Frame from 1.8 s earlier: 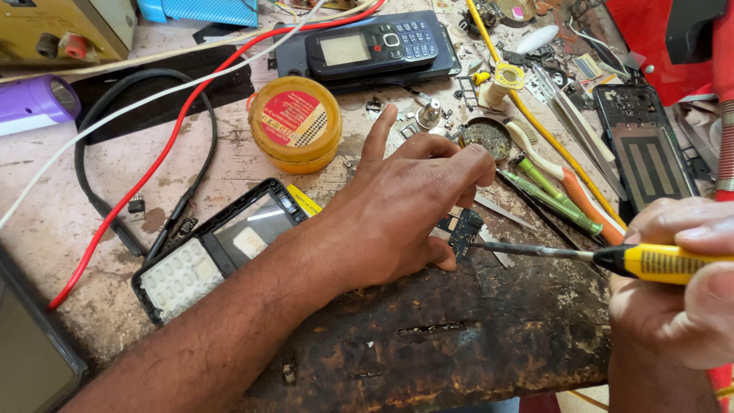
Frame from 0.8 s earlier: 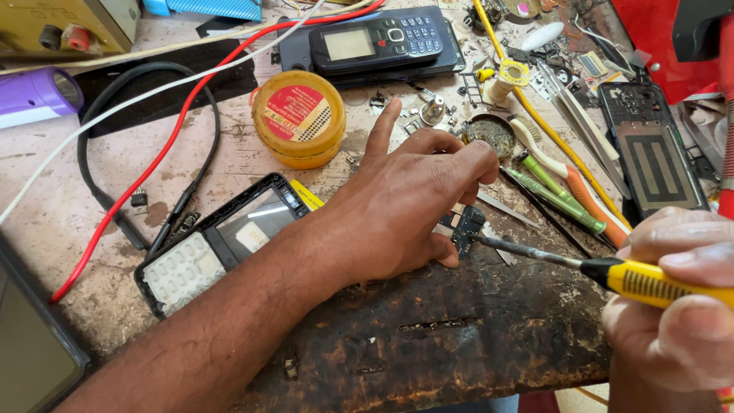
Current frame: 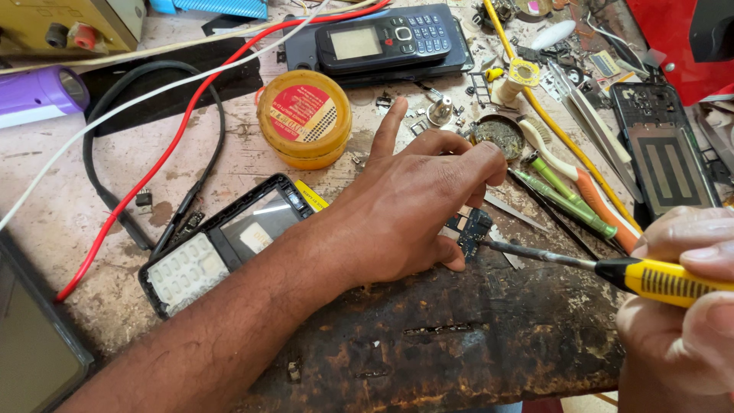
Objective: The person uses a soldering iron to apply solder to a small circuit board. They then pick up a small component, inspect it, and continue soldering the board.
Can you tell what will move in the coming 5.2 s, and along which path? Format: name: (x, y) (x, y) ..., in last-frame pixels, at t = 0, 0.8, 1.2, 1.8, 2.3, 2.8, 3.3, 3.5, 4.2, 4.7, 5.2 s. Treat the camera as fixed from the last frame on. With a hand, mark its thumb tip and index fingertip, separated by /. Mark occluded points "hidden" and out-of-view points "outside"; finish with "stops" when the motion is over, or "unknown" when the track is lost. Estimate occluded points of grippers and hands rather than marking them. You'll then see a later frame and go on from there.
right hand: (721, 297)/(683, 259) (698, 292)/(684, 254) (716, 295)/(680, 266) (709, 303)/(681, 264) (693, 292)/(689, 265) (703, 283)/(691, 256) (719, 284)/(691, 258) (718, 294)/(690, 261) (715, 295)/(696, 274) (717, 298)/(693, 279) (713, 290)/(700, 281)

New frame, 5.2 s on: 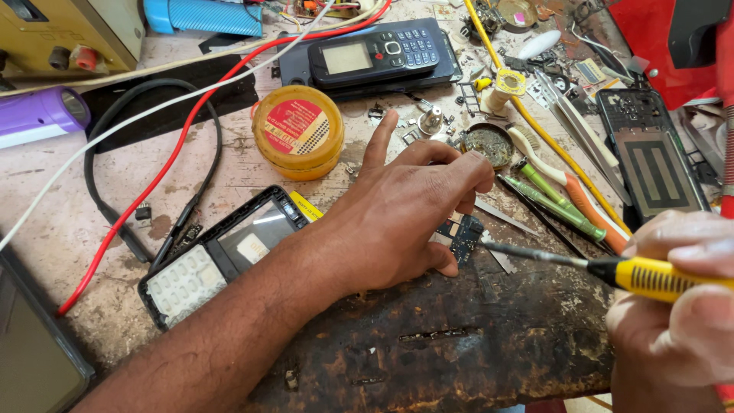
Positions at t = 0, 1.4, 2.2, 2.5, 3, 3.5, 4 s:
yellow soldering iron: (633, 275) (703, 246) outside outside outside outside outside
left hand: (453, 268)/(489, 183) (444, 274)/(472, 199) (461, 171)/(458, 144) (460, 158)/(466, 130) stops
right hand: (694, 288)/(681, 279) outside outside outside outside outside (596, 85)/(606, 61)

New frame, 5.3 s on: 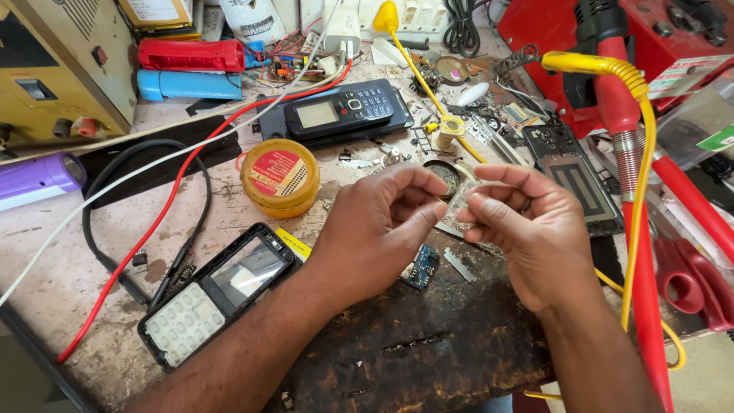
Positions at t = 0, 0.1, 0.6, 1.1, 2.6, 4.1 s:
small clear plastic packet: (463, 206) (464, 205) (453, 210) (460, 208) (463, 216) (457, 220)
left hand: (436, 210)/(436, 196) (436, 219)/(443, 200) (431, 211)/(445, 195) (446, 209)/(442, 190) (451, 218)/(450, 215) (441, 221)/(442, 219)
right hand: (483, 198)/(480, 174) (484, 207)/(481, 179) (464, 232)/(469, 190) (475, 217)/(477, 194) (454, 232)/(460, 196) (451, 232)/(454, 197)

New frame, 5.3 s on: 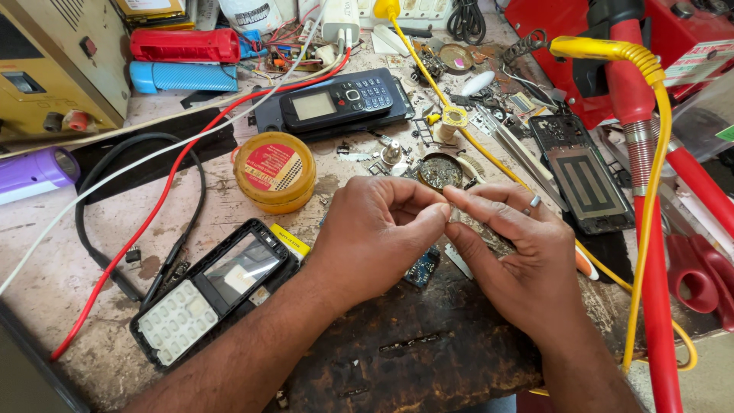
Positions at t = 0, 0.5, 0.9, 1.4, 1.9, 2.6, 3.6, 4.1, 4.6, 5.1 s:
small clear plastic packet: (454, 215) (464, 214) (460, 214) (472, 208) (487, 193) (498, 193) (467, 202) (450, 200) (439, 206) (397, 146)
left hand: (438, 211)/(441, 214) (451, 222)/(446, 219) (452, 221)/(443, 221) (449, 241)/(450, 227) (449, 246)/(450, 224) (413, 182)/(406, 168) (451, 212)/(470, 206) (441, 205)/(459, 192) (438, 204)/(446, 194) (448, 217)/(450, 213)
right hand: (451, 229)/(453, 192) (486, 201)/(473, 190) (471, 210)/(467, 187) (485, 202)/(484, 177) (501, 193)/(506, 164) (496, 199)/(504, 169) (471, 211)/(468, 186) (463, 217)/(455, 190) (461, 225)/(455, 203) (400, 151)/(388, 133)

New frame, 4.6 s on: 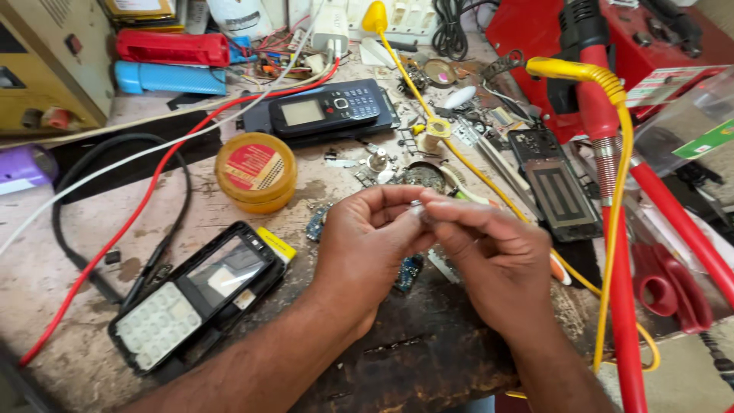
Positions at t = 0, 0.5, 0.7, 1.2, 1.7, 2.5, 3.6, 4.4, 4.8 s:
small clear plastic packet: (421, 209) (381, 151) hidden hidden hidden hidden hidden hidden hidden
tiny metal component: hidden hidden (387, 147) (399, 154) (435, 189) (423, 206) (437, 210) (458, 204) (463, 206)
left hand: (419, 208)/(428, 198) (428, 219)/(431, 216) (382, 153)/(381, 145) (397, 164)/(396, 147) (427, 202)/(432, 191) (420, 206)/(433, 191) (428, 210)/(430, 191) (420, 203)/(428, 195) (421, 202)/(427, 192)
right hand: (441, 228)/(436, 206) (384, 156)/(373, 138) (384, 165)/(379, 150) (396, 125)/(399, 119) (587, 384)/(578, 365) (446, 262)/(447, 245) (448, 225)/(446, 208) (474, 209)/(475, 185) (454, 220)/(454, 204)

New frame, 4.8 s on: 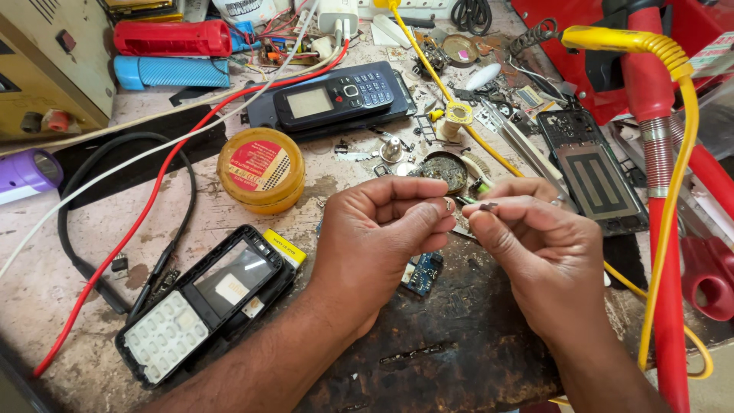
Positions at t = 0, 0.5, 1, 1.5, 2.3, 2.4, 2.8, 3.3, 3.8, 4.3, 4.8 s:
tiny metal component: (486, 206) (457, 203) (455, 203) (453, 202) (452, 204) (451, 208) (452, 209) (454, 206) (451, 208) (455, 204) (457, 202)
right hand: (477, 222)/(476, 205) (469, 217)/(467, 197) (468, 218)/(470, 203) (464, 219)/(466, 202) (465, 220)/(463, 206) (463, 220)/(461, 207) (464, 220)/(462, 207) (466, 220)/(465, 207) (462, 218)/(463, 206) (465, 215)/(469, 203) (467, 215)/(471, 202)

